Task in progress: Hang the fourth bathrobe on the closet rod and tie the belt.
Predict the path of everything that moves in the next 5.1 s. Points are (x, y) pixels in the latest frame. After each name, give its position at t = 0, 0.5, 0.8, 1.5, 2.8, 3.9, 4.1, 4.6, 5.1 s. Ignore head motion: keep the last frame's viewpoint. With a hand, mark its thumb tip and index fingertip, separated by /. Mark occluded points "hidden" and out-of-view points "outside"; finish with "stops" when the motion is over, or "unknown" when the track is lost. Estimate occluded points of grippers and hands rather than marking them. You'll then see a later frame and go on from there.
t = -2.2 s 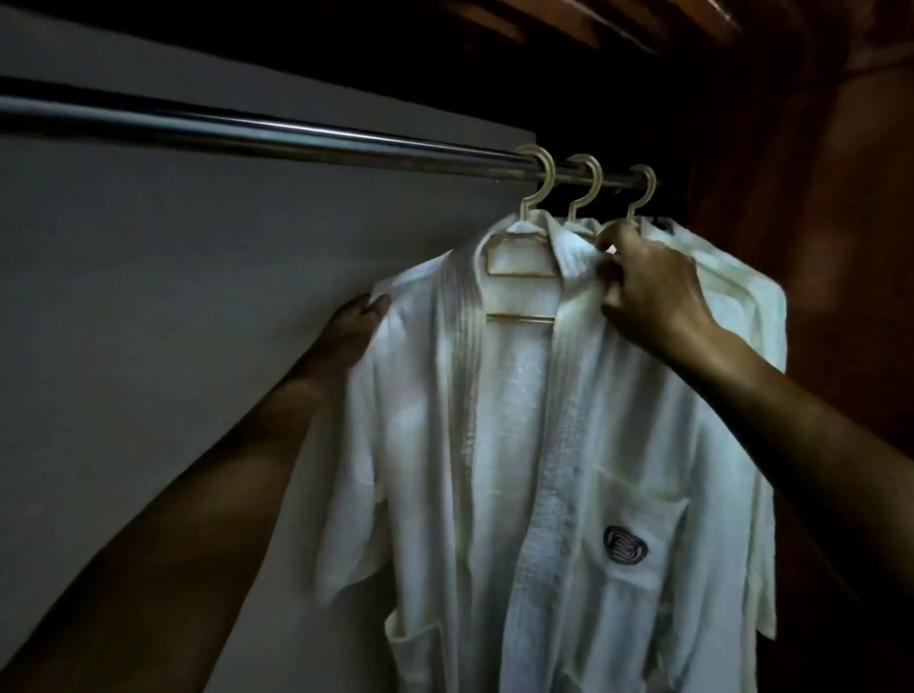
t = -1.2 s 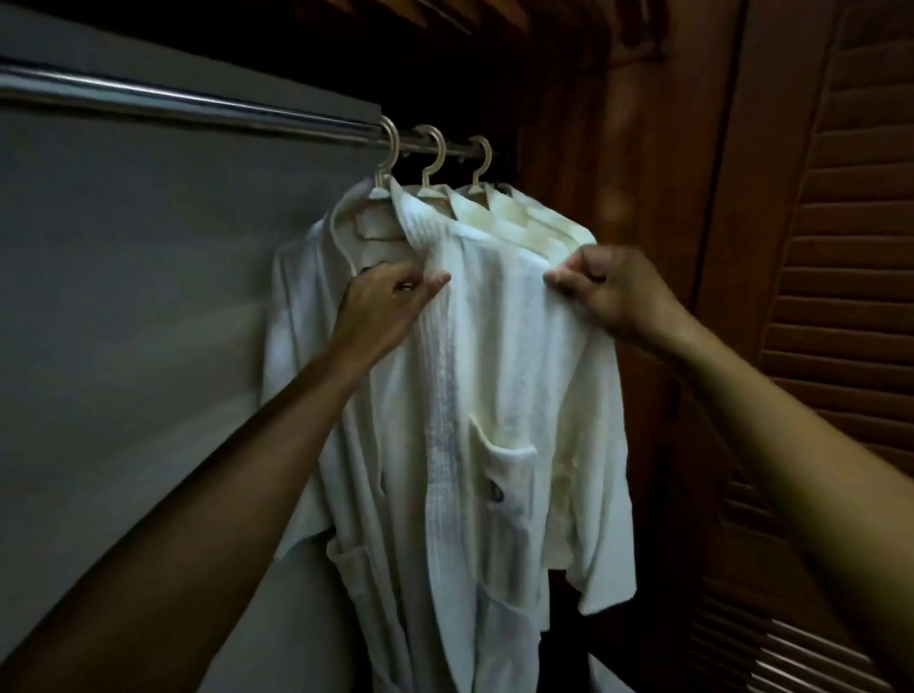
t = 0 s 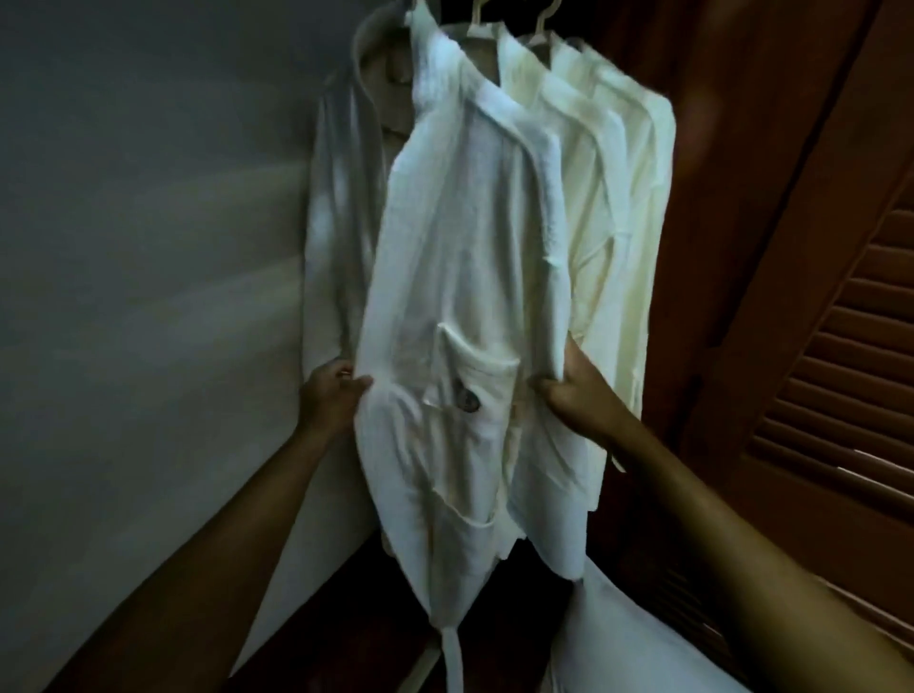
white bathrobe with pocket logo: (440, 336) (471, 317) (444, 342) (487, 353) (470, 311) (446, 315) (442, 311) (456, 335) (482, 351)
white bathrobe belt: (451, 657) (451, 657) (451, 657) (523, 494) (658, 540) (459, 594) (422, 604) (422, 604) (499, 678)
left hand: (373, 384)/(364, 378) (425, 391)/(380, 371) (371, 459)/(358, 441) (439, 424)/(426, 406) (603, 430)/(573, 410) (359, 361)/(348, 347) (401, 384)/(391, 378) (459, 434)/(468, 435) (500, 546)/(505, 550)
right hand: (531, 380)/(539, 317) (440, 521)/(413, 498) (457, 514)/(443, 489) (529, 535)/(549, 549) (648, 541)/(668, 489) (540, 447)/(545, 438) (451, 438)/(478, 397) (496, 432)/(500, 417) (533, 449)/(526, 442)

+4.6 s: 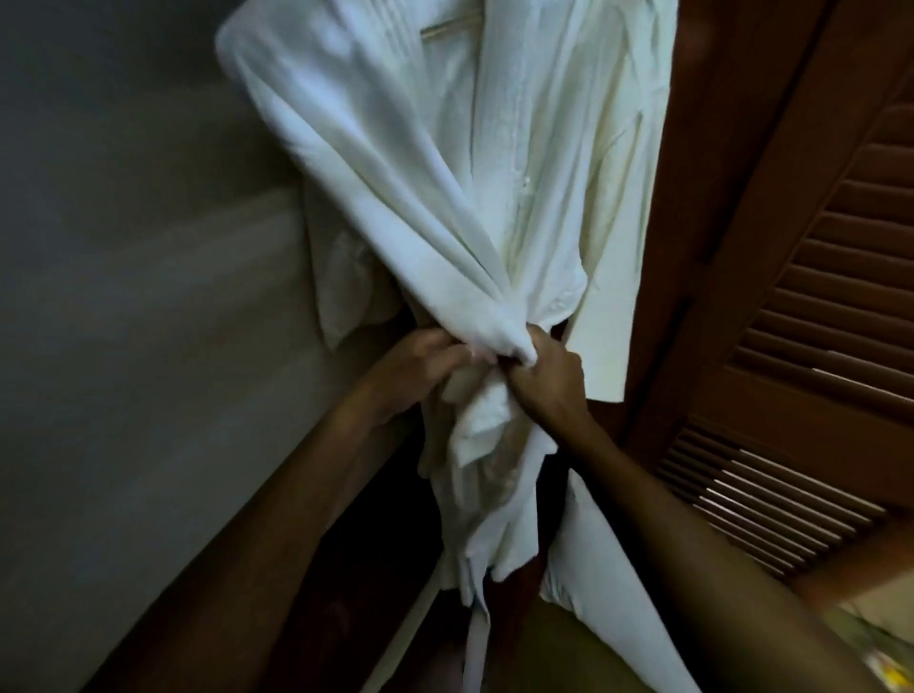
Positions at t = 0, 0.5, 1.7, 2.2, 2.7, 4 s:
white bathrobe with pocket logo: (464, 257) (491, 267) (431, 317) stops
white bathrobe belt: (477, 629) (527, 572) (520, 613) (600, 566) (610, 570) (591, 538)
left hand: (475, 356)/(484, 356) (512, 463)/(516, 467) (530, 624)/(530, 636) (571, 572)/(585, 580) (565, 563)/(575, 548) (554, 550)/(544, 533)
right hand: (508, 354)/(508, 341) (546, 366)/(540, 359) (629, 572)/(615, 537) (594, 604)/(598, 620) (603, 584)/(628, 604) (579, 531)/(576, 492)

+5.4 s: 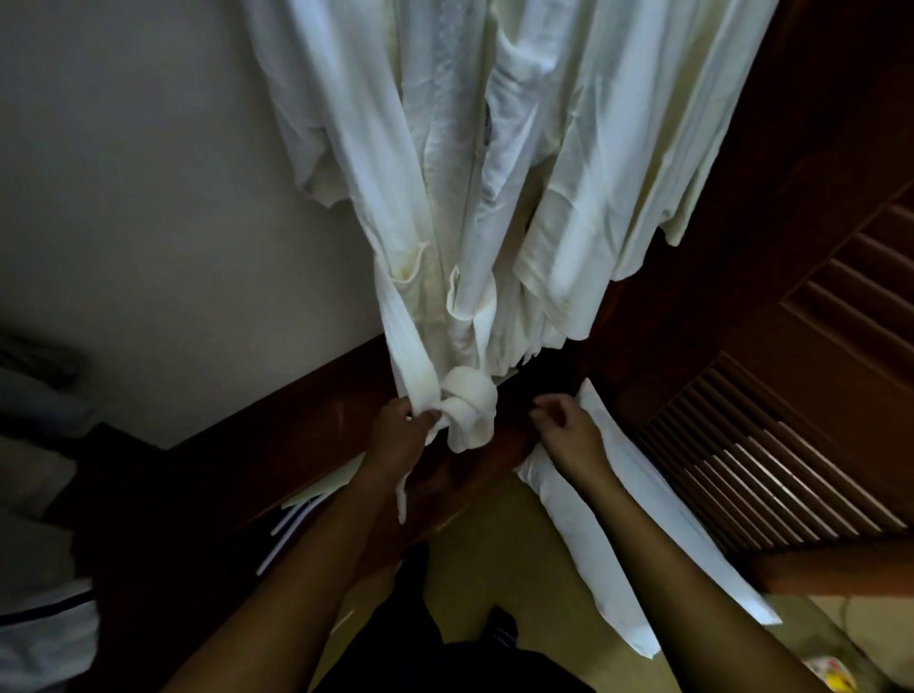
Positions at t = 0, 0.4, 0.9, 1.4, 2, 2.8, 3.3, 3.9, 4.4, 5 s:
white bathrobe with pocket logo: (450, 171) (450, 171) (450, 171) (450, 171) (450, 171) (450, 171) (458, 102) (466, 73) (471, 73) (439, 42)
white bathrobe belt: (457, 400) (433, 357) (425, 313) (418, 265) (420, 259) stops
left hand: (435, 409)/(433, 402) (400, 356)/(402, 361) (394, 302)/(397, 308) (379, 288)/(383, 291) (355, 324)/(356, 315) (341, 136)/(349, 122) outside outside outside outside
right hand: (536, 412)/(533, 403) (506, 343)/(496, 346) (404, 306)/(433, 292) (472, 141)/(479, 174) (394, 295)/(406, 301) (409, 138)/(408, 104) outside outside outside outside

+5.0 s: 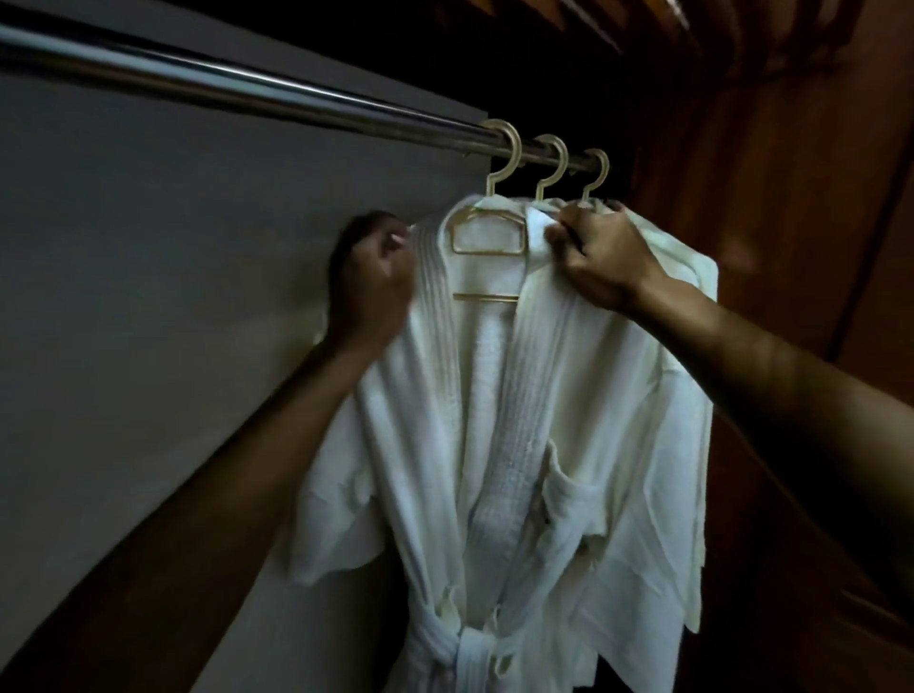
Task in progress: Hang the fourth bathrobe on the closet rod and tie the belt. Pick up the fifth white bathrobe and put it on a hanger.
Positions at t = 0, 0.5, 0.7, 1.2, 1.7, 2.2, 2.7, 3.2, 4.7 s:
white bathrobe with pocket logo: (500, 457) (505, 454) (515, 453) (517, 470) (511, 470) (523, 479) (566, 485) (566, 485) hidden
left hand: (381, 254)/(391, 241) (529, 294)/(504, 323) (532, 289)/(502, 324) (535, 298)/(515, 314) (525, 311)/(496, 328) (541, 392)/(514, 336) (745, 675)/(711, 593) outside unknown
right hand: (549, 221)/(545, 222) (648, 301)/(671, 307) (673, 279)/(683, 297) (637, 325)/(647, 290) (716, 531)/(704, 509) outside outside unknown

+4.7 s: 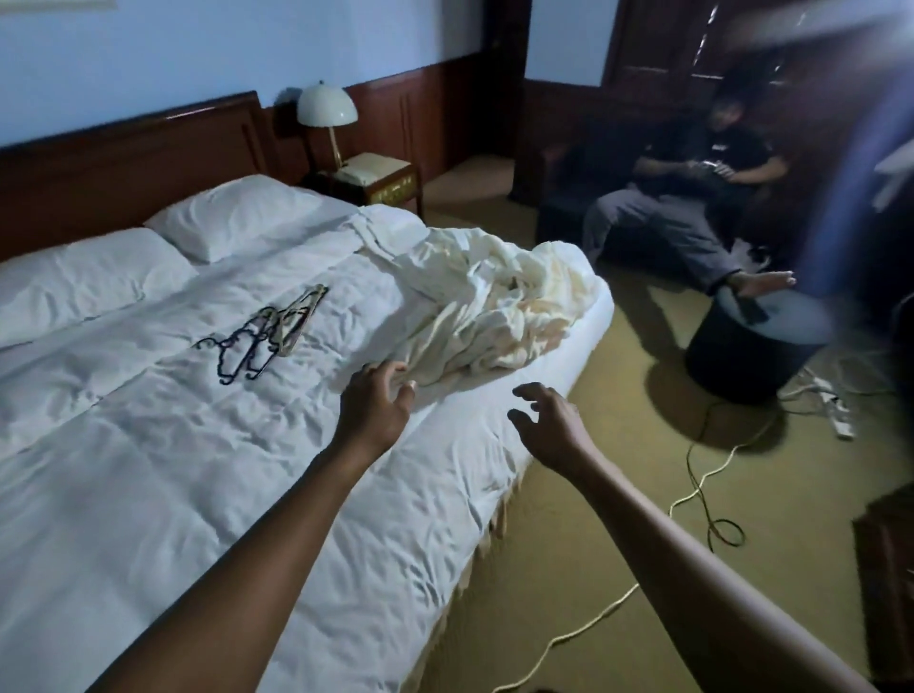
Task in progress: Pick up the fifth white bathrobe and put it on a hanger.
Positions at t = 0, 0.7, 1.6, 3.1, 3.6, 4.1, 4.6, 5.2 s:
cream-white bathrobe: (450, 336) (450, 336) (453, 306) (332, 425) (320, 409) (253, 331) (268, 298) (268, 297)
left hand: (411, 386)/(405, 374) (448, 299)/(442, 296) (440, 287)/(431, 276) (245, 379)/(236, 376) (144, 244)/(148, 245) (45, 296)/(29, 304) (162, 108)/(153, 116) (79, 95)/(106, 119)
right hand: (511, 415)/(516, 395) (502, 308)/(506, 300) (447, 269)/(440, 262) (214, 318)/(231, 319) (231, 285)/(232, 280) (170, 67)/(185, 87) (183, 149)/(195, 160) (218, 140)/(250, 165)

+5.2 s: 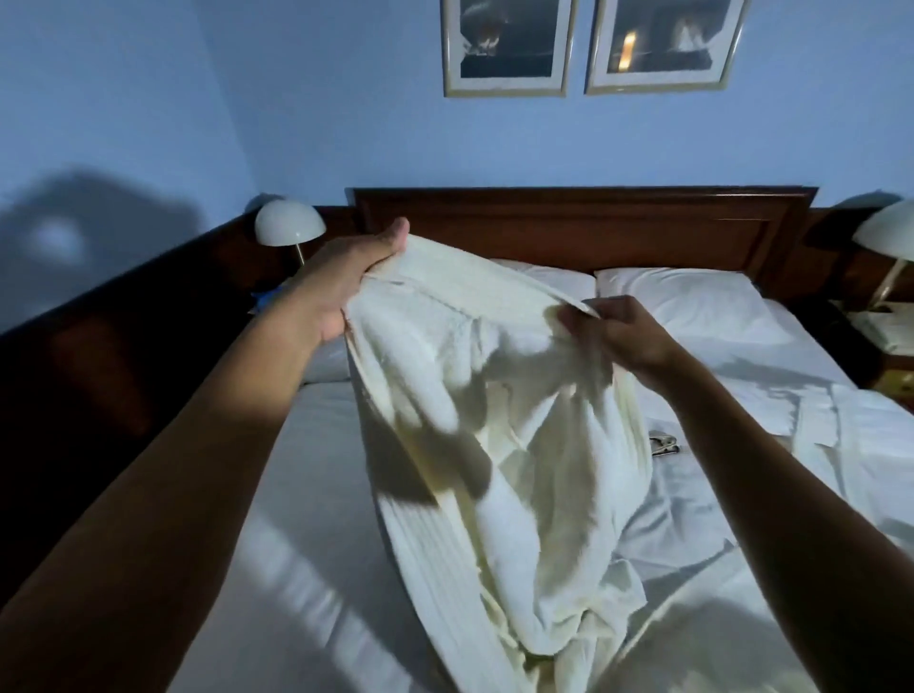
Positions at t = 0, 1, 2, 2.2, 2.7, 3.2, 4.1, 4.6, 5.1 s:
cream-white bathrobe: (507, 472) (494, 569) (512, 571) (516, 571) (519, 575) (509, 576) (522, 597) (470, 619) (475, 606)
beige plastic hanger: (661, 446) (661, 446) (615, 473) (616, 486) (627, 498) (588, 508) (508, 623) (505, 597) (492, 556)
left hand: (411, 232)/(422, 260) (453, 453)/(453, 473) (475, 486)/(474, 495) (488, 488)/(485, 498) (482, 493)/(486, 495) (484, 503)/(478, 512) (497, 552)/(499, 541) (461, 536)/(475, 538) (425, 508)/(438, 514)
right hand: (555, 306)/(583, 345) (524, 541)/(530, 531) (570, 509)/(572, 492) (577, 521)/(578, 505) (609, 503)/(626, 483) (574, 462)/(580, 474) (504, 571)/(514, 587) (478, 550)/(494, 538) (504, 479)/(505, 485)

